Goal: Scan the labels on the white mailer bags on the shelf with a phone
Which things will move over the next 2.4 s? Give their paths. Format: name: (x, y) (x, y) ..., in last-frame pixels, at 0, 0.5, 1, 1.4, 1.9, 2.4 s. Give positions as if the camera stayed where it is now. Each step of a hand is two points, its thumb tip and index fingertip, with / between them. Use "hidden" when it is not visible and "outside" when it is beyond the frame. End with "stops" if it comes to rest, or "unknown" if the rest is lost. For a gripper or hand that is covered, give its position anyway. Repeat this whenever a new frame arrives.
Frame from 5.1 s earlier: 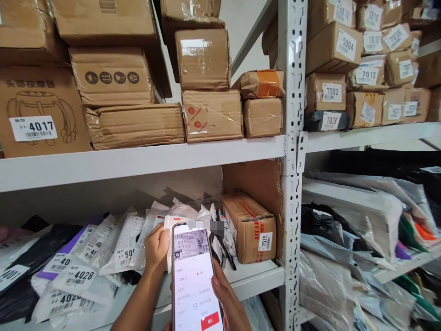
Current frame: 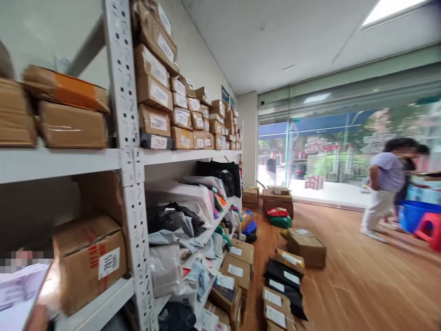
smartphone: hidden outside outside outside (15, 315) outside

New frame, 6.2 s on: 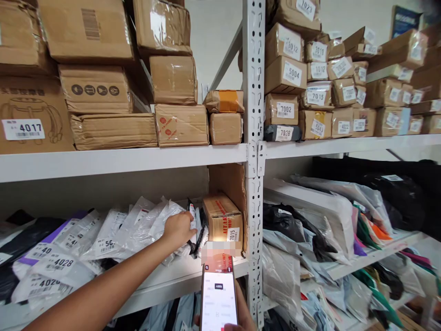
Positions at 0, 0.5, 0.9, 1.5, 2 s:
smartphone: (219, 294) (200, 281) (199, 275) (193, 260) (194, 260)
black mailer bag with white label: (194, 225) (186, 220) (184, 218) (181, 210) (181, 209)
left hand: (192, 227)/(190, 221) (184, 223)/(183, 227) (178, 225)/(177, 227) (184, 227)/(184, 231) (182, 227)/(183, 229)
right hand: (229, 330)/(222, 275) (204, 299)/(207, 262) (207, 280)/(199, 252) (205, 259)/(194, 236) (207, 259)/(194, 235)

